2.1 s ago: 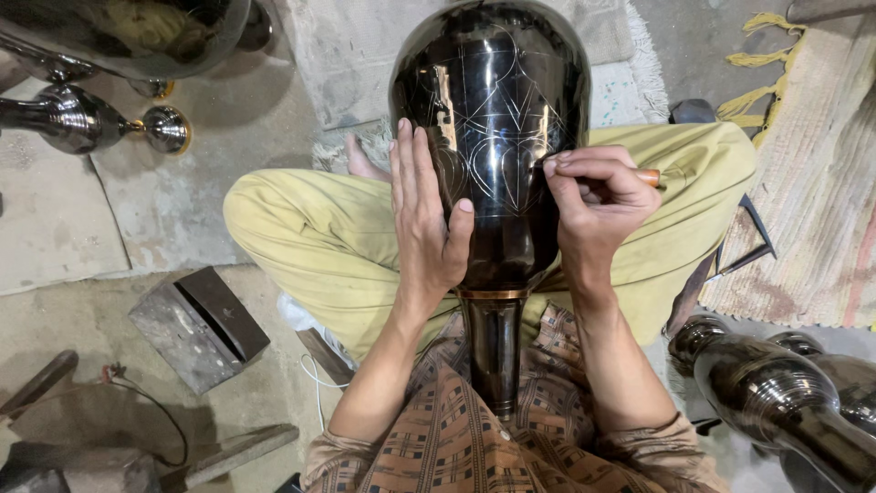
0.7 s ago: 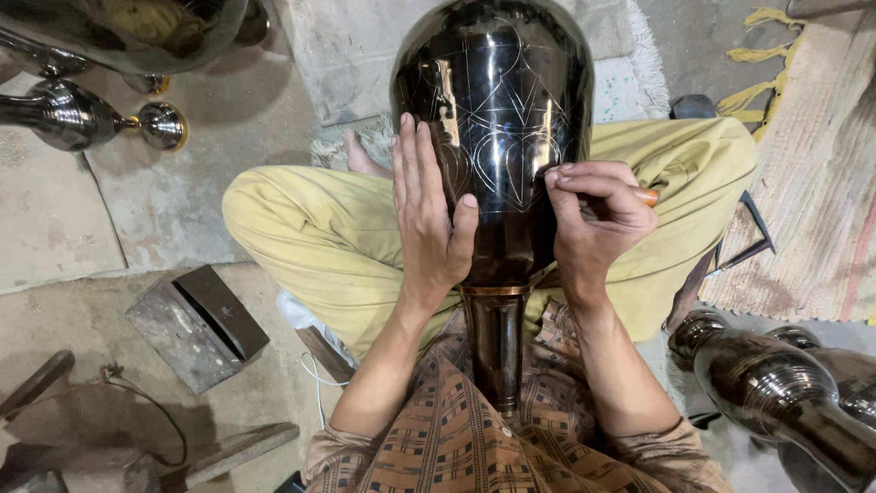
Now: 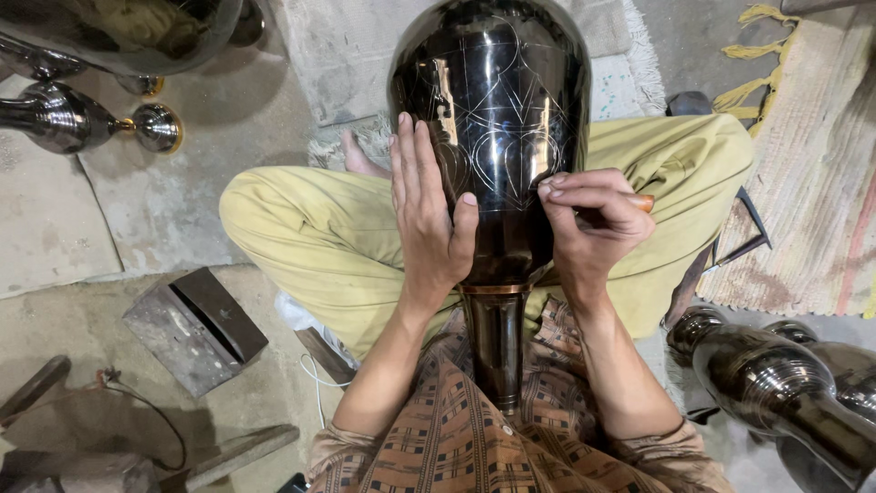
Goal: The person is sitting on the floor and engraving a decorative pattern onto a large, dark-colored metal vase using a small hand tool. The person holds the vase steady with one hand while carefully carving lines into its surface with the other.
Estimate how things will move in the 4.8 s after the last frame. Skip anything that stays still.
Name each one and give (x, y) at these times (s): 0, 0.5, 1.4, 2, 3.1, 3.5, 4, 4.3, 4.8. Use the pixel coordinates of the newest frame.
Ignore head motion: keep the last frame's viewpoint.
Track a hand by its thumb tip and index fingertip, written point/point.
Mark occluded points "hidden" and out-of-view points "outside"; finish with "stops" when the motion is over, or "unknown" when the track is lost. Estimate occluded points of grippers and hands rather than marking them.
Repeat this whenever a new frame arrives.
orange-handled engraving tool: (635, 201) (633, 208) (633, 207) (632, 178) (637, 155) (635, 158) (633, 157) (626, 160) (625, 154)
right hand: (543, 185)/(553, 194) (542, 187)/(553, 196) (537, 195)/(550, 206) (536, 188)/(543, 194) (543, 139)/(549, 143) (541, 135)/(547, 142) (538, 143)/(543, 147) (530, 147)/(536, 151) (526, 152)/(535, 156)

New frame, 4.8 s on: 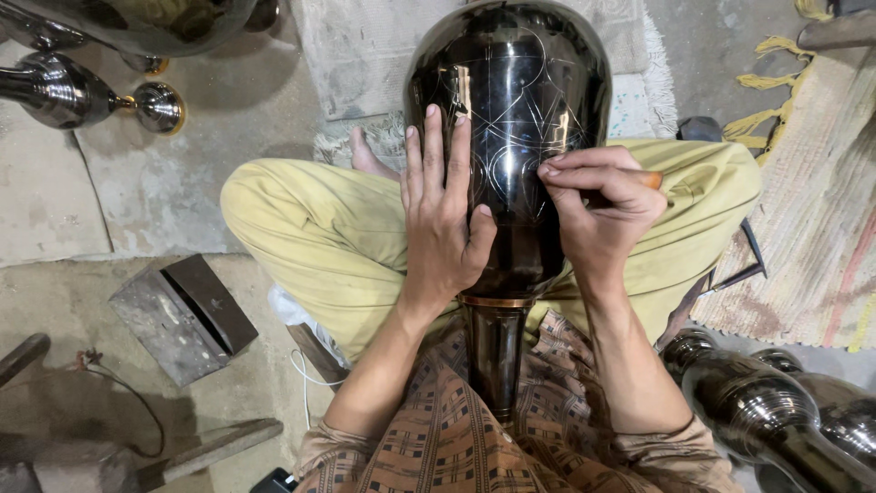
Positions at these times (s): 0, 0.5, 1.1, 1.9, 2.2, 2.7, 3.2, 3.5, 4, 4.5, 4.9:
large dark engraved metal vase: (506, 174) (508, 174) (512, 173) (522, 177) (527, 178) stops
orange-handled engraving tool: (643, 179) (648, 176) (649, 166) (652, 160) (658, 159) (654, 159) (653, 161) stops
right hand: (543, 169)/(552, 174) (548, 174)/(555, 177) (549, 165)/(558, 173) (550, 170)/(559, 175) (556, 169)/(563, 179) (553, 173)/(563, 183) (555, 175)/(565, 186) (558, 172)/(564, 185) (558, 183)/(567, 194) (558, 186)/(568, 196) (564, 193)/(572, 206)

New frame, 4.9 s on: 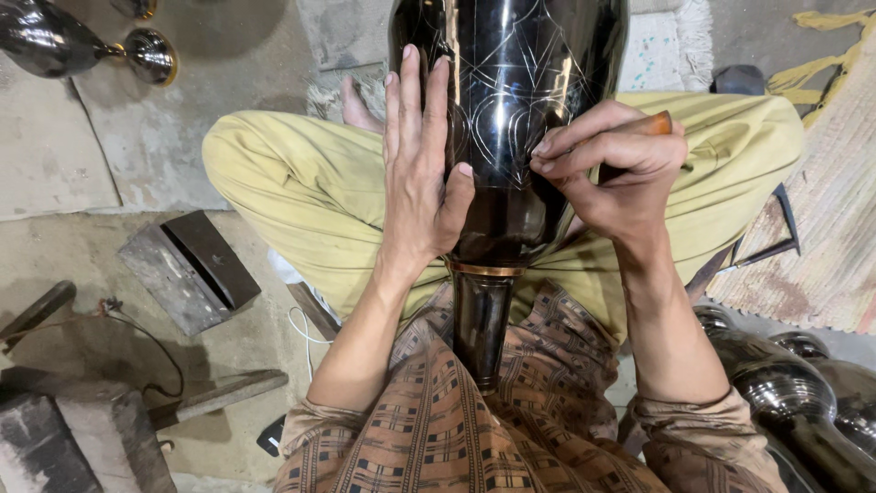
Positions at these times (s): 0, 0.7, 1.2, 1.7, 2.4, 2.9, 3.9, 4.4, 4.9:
large dark engraved metal vase: (502, 136) (502, 131) (502, 130) (503, 132) (498, 132) (491, 133) (475, 131) (467, 130) (464, 130)
orange-handled engraving tool: (652, 126) (667, 32) (674, 33) (682, 57) (679, 95) (675, 128) (651, 164) (640, 176) (631, 186)
left hand: (473, 157)/(432, 68) (466, 167)/(434, 63) (462, 173)/(434, 66) (465, 172)/(435, 64) (469, 159)/(431, 62) (466, 159)/(425, 67) (447, 160)/(415, 62) (440, 160)/(410, 60) (437, 159)/(409, 58)
right hand: (546, 155)/(552, 171) (552, 91)/(560, 99) (558, 89)/(566, 103) (562, 97)/(570, 108) (560, 111)/(570, 116) (556, 116)/(566, 129) (544, 131)/(556, 145) (537, 138)/(547, 152) (527, 151)/(533, 166)

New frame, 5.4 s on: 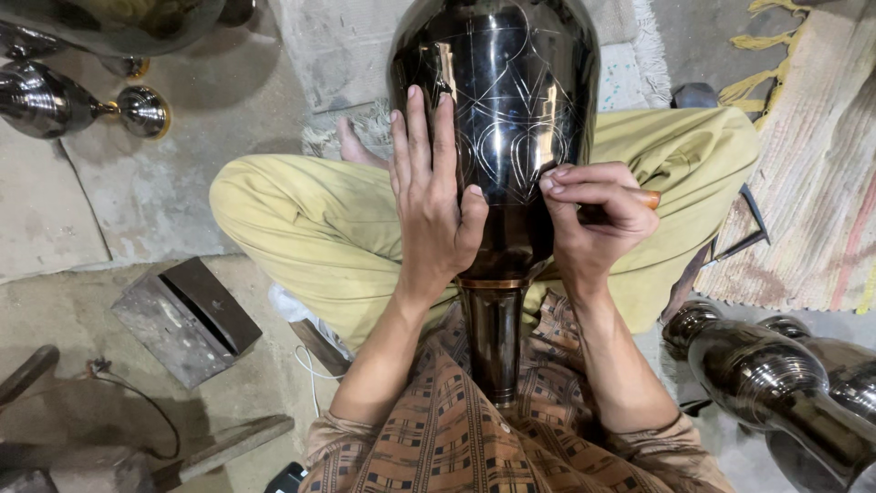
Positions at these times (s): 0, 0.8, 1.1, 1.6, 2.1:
orange-handled engraving tool: (642, 199) (643, 195) (635, 168) (603, 246) (552, 309)
left hand: (476, 183)/(440, 100) (476, 183)/(441, 101) (477, 179)/(438, 98) (471, 167)/(438, 89) (494, 91)/outside
right hand: (542, 178)/(555, 189) (543, 182)/(554, 194) (538, 153)/(547, 142) (529, 264)/(570, 201) (484, 363)/(517, 339)

